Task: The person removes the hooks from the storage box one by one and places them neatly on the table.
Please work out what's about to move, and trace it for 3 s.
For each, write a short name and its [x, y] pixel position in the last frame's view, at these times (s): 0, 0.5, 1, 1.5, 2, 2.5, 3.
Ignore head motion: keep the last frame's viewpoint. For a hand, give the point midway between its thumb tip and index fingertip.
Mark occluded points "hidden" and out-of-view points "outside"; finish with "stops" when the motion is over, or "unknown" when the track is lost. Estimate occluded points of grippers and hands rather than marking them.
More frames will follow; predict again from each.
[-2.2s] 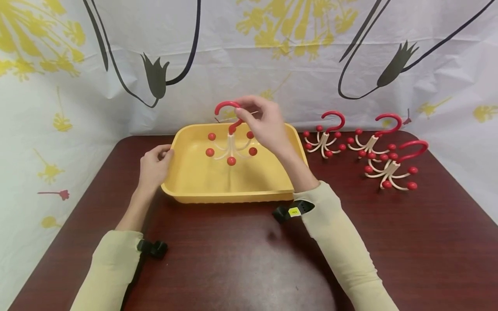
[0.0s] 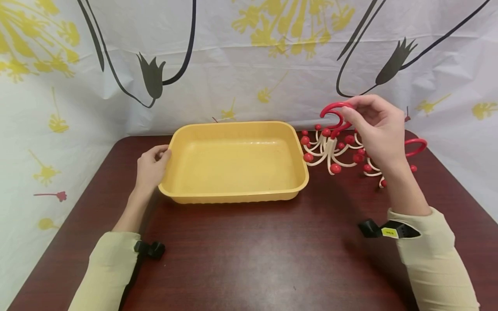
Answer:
red and cream multi-prong hook: [331, 143] [342, 150] [342, 156] [336, 159] stops
right hand: [349, 108] [359, 118] [356, 126] [351, 132] [352, 134] [354, 135] [356, 137]

